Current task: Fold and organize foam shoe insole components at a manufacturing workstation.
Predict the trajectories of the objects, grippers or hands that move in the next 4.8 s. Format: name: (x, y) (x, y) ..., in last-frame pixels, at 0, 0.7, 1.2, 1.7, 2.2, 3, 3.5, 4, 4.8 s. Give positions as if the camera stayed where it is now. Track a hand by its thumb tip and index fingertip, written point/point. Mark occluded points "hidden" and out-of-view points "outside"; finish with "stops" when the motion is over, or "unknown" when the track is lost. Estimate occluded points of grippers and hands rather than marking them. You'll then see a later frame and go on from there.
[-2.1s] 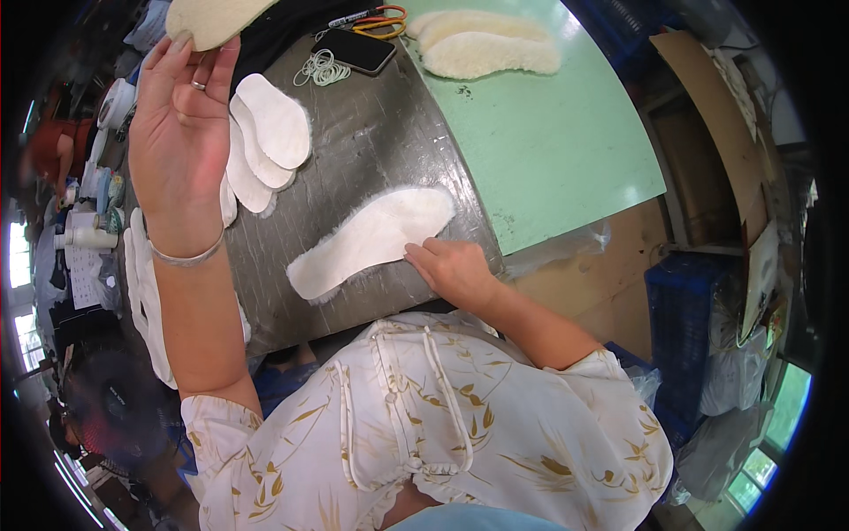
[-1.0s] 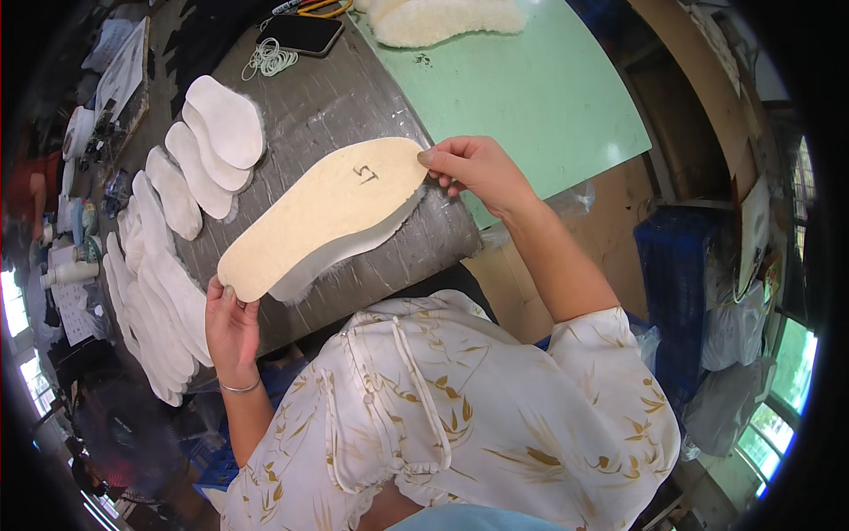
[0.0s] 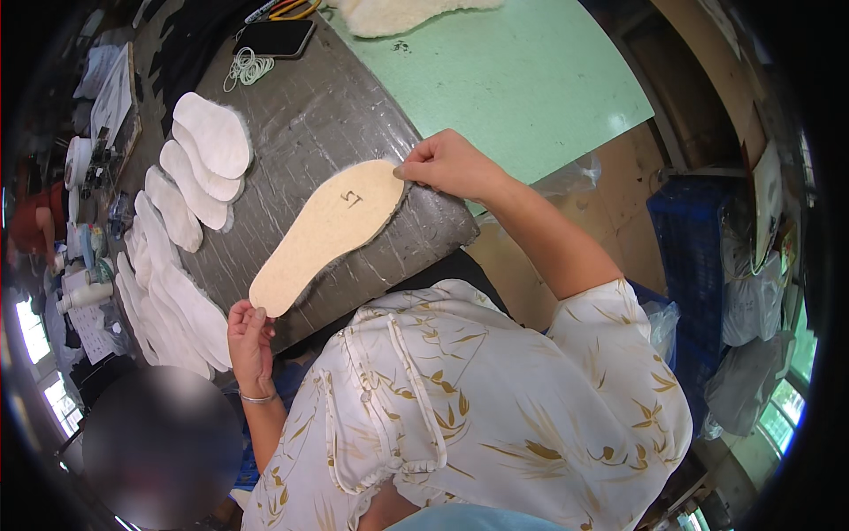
beige foam insole: (326, 232) (327, 232) (328, 232) (328, 231) (334, 228) (325, 230) (306, 241) (283, 253) (290, 248)
white fleece insole: (336, 262) (336, 262) (336, 262) (336, 262) (336, 262) (336, 262) (336, 262) (273, 290) (283, 288)
right hand: (400, 174)/(408, 179) (401, 175)/(408, 178) (401, 175)/(410, 177) (402, 176)/(410, 176) (403, 170)/(418, 172) (396, 199)/(394, 191) (360, 221)/(348, 194) (297, 271)/(259, 233) (299, 269)/(265, 235)

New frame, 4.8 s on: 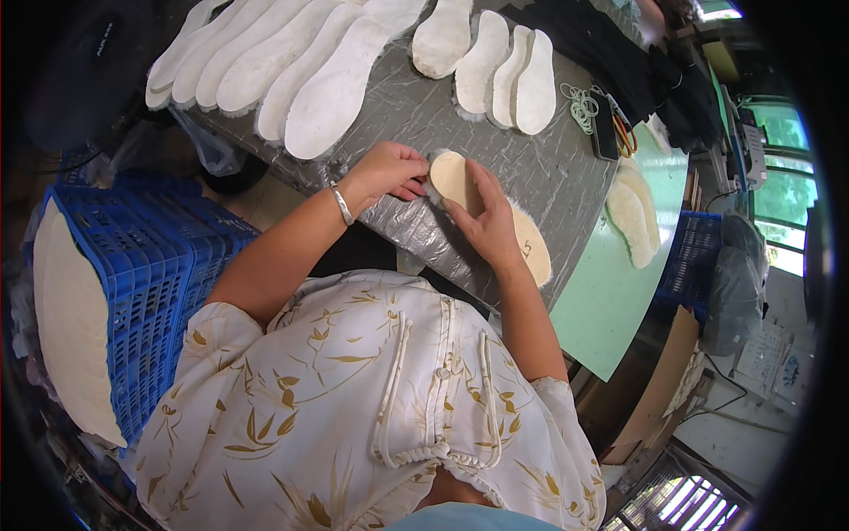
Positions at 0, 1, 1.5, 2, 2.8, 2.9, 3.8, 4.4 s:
beige foam insole: (462, 189) (456, 189) (471, 187) (572, 184) (508, 142) (512, 144) (545, 169) (588, 144)
white fleece insole: (438, 199) (434, 198) (451, 193) (535, 202) (480, 148) (482, 151) (508, 146) (548, 162)
left hand: (429, 166)/(428, 172) (426, 156)/(429, 165) (450, 176)/(443, 156) (500, 190)/(497, 144) (452, 93)/(485, 99) (456, 99)/(490, 104) (492, 150)/(510, 135) (521, 165)/(537, 145)
right hand: (449, 205)/(472, 162) (443, 203)/(466, 164) (457, 208)/(485, 163) (557, 222)/(562, 190) (525, 241)/(528, 211) (520, 237)/(527, 210) (560, 197)/(577, 182) (613, 201)/(654, 187)

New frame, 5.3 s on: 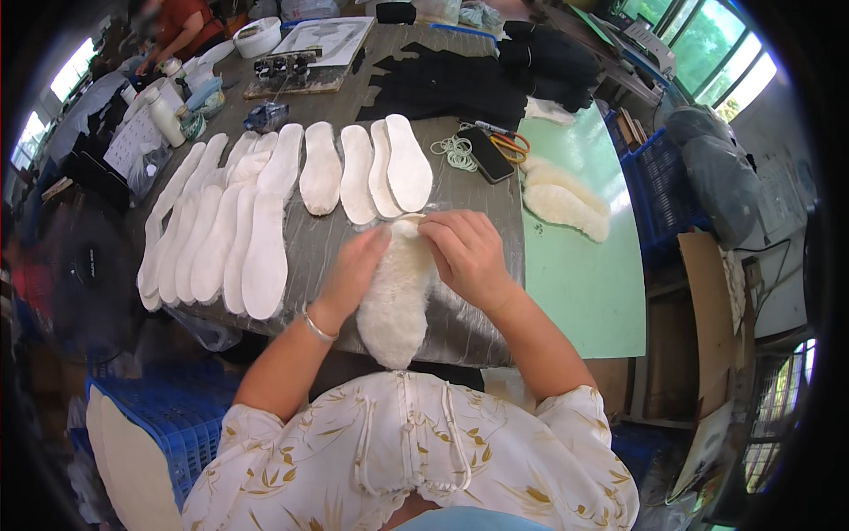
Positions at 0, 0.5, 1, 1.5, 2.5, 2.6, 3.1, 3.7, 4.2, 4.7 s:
beige foam insole: (409, 223) (404, 232) (395, 254) (400, 231) (377, 247) (380, 247) (382, 252) (380, 265) (410, 273) (375, 272)
white fleece insole: (395, 292) (394, 301) (383, 314) (396, 299) (380, 281) (382, 280) (382, 282) (384, 290) (400, 292) (382, 289)
left hand: (397, 233)/(411, 236) (406, 228)/(405, 238) (396, 222)/(395, 231) (392, 298)/(418, 259) (394, 300)/(405, 268) (397, 304)/(406, 271) (404, 306)/(410, 266) (401, 306)/(410, 278) (417, 312)/(435, 281) (358, 282)/(386, 257)
right hand: (435, 243)/(429, 228) (419, 256)/(407, 239) (409, 312)/(391, 294) (431, 244)/(400, 207) (414, 279)/(415, 261) (416, 277)/(421, 267) (416, 270)/(421, 266) (428, 275)/(436, 248) (422, 290)/(420, 268) (420, 295)/(411, 258)

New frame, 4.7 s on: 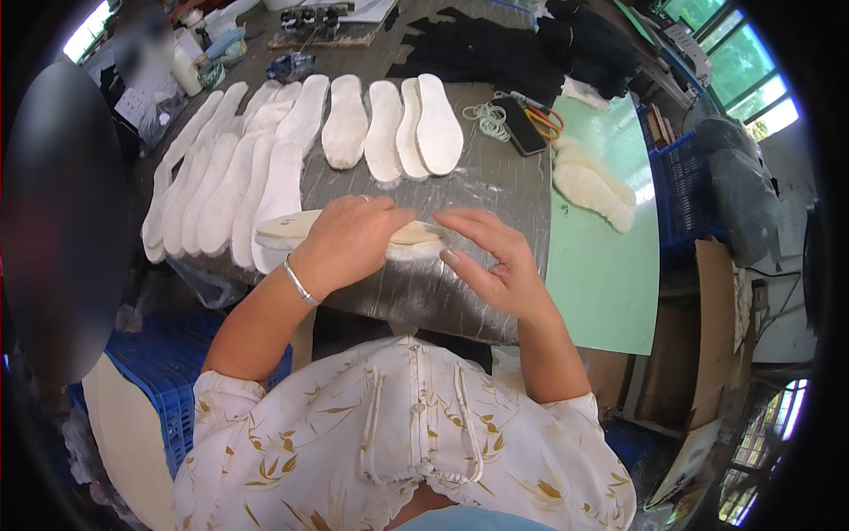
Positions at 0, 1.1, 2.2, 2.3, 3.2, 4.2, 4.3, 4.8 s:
beige foam insole: (398, 232) (399, 260) (361, 262) (359, 259) (353, 256) (415, 194) (422, 187) (439, 176)
white fleece insole: (403, 251) (401, 271) (367, 276) (367, 275) (357, 263) (417, 223) (423, 219) (434, 247)
left hand: (378, 241)/(411, 218) (383, 276)/(386, 260) (350, 281)/(343, 247) (357, 276)/(346, 232) (310, 264)/(308, 235) (413, 238)/(427, 221) (417, 235)/(432, 218) (425, 237)/(439, 233)
right hand: (447, 262)/(443, 220) (435, 276)/(435, 260) (441, 274)/(436, 263) (442, 272)/(439, 261) (453, 265)/(450, 253) (442, 215)/(449, 176) (454, 210)/(458, 183) (464, 214)/(459, 191)

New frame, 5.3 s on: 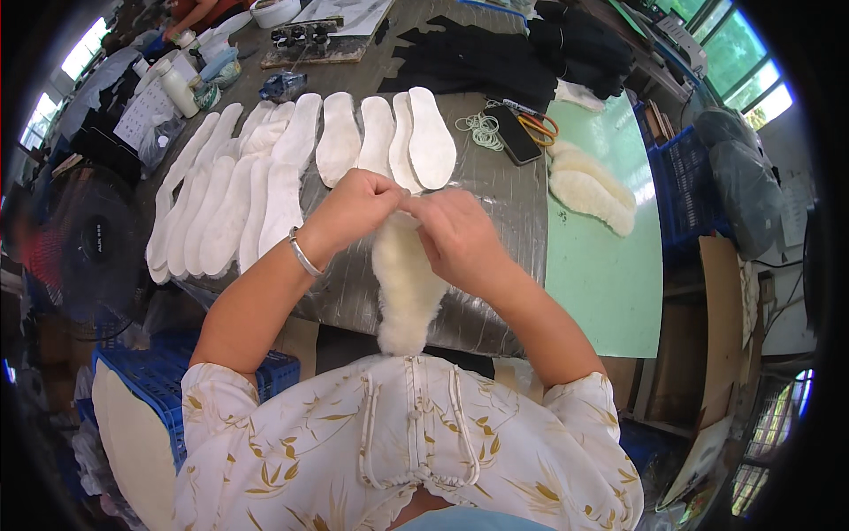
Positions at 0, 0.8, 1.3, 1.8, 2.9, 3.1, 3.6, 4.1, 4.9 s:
beige foam insole: (402, 206) (407, 214) (413, 221) (404, 219) (429, 199) (445, 196) (444, 196) (447, 193) (454, 217)
white fleece insole: (406, 279) (426, 264) (423, 273) (402, 279) (444, 234) (454, 236) (451, 235) (455, 227) (449, 246)
left hand: (404, 198)/(406, 212) (390, 180)/(401, 183) (398, 201)/(418, 192) (392, 178)/(401, 185) (432, 301)/(450, 220) (441, 264)/(459, 230) (439, 258)/(436, 197) (432, 246)/(437, 198) (436, 257)/(431, 207)
right hand: (425, 228)/(408, 204) (452, 243)/(449, 183) (451, 249)/(452, 239) (432, 311)/(429, 297) (476, 220)/(471, 204) (487, 228)/(484, 209) (484, 228)/(489, 212) (484, 229)/(487, 213) (474, 247)/(477, 234)

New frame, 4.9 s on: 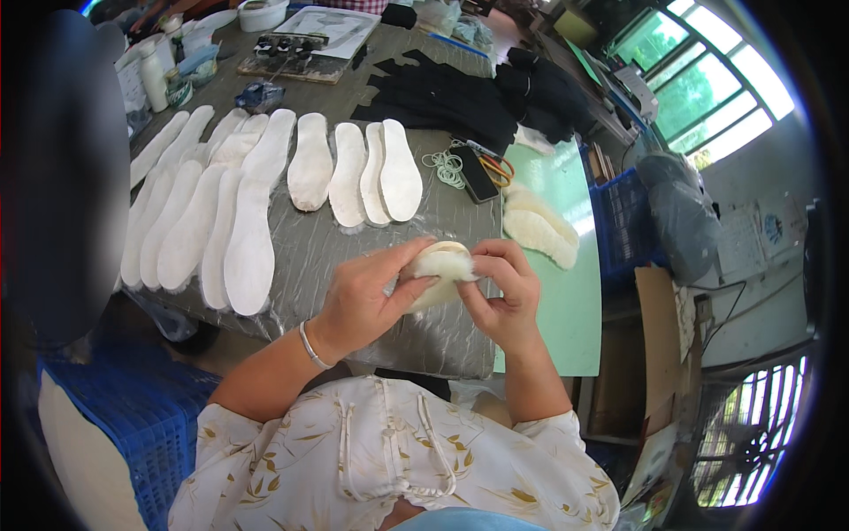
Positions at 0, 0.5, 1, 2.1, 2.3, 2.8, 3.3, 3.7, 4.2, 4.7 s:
beige foam insole: (447, 248) (424, 261) (416, 274) (423, 277) (426, 269) (430, 259) (426, 255) (429, 259) (417, 267) (413, 276)
white fleece insole: (440, 273) (415, 281) (410, 290) (418, 290) (422, 285) (423, 276) (420, 272) (424, 278) (413, 282) (410, 290)
left hand: (429, 283)/(431, 238) (387, 273)/(390, 258) (382, 279)/(388, 266) (393, 285)/(404, 269) (397, 282)/(407, 264) (402, 272)/(414, 254) (402, 268)/(415, 248) (398, 270)/(422, 253) (385, 280)/(399, 259) (392, 286)/(396, 270)
right hand: (459, 275)/(466, 264) (454, 299)/(465, 280) (448, 299)/(459, 292) (444, 303)/(454, 289) (450, 290)/(457, 280) (448, 282)/(455, 272) (440, 275)/(447, 264) (443, 277)/(452, 268) (457, 280)/(467, 253) (449, 297)/(459, 283)

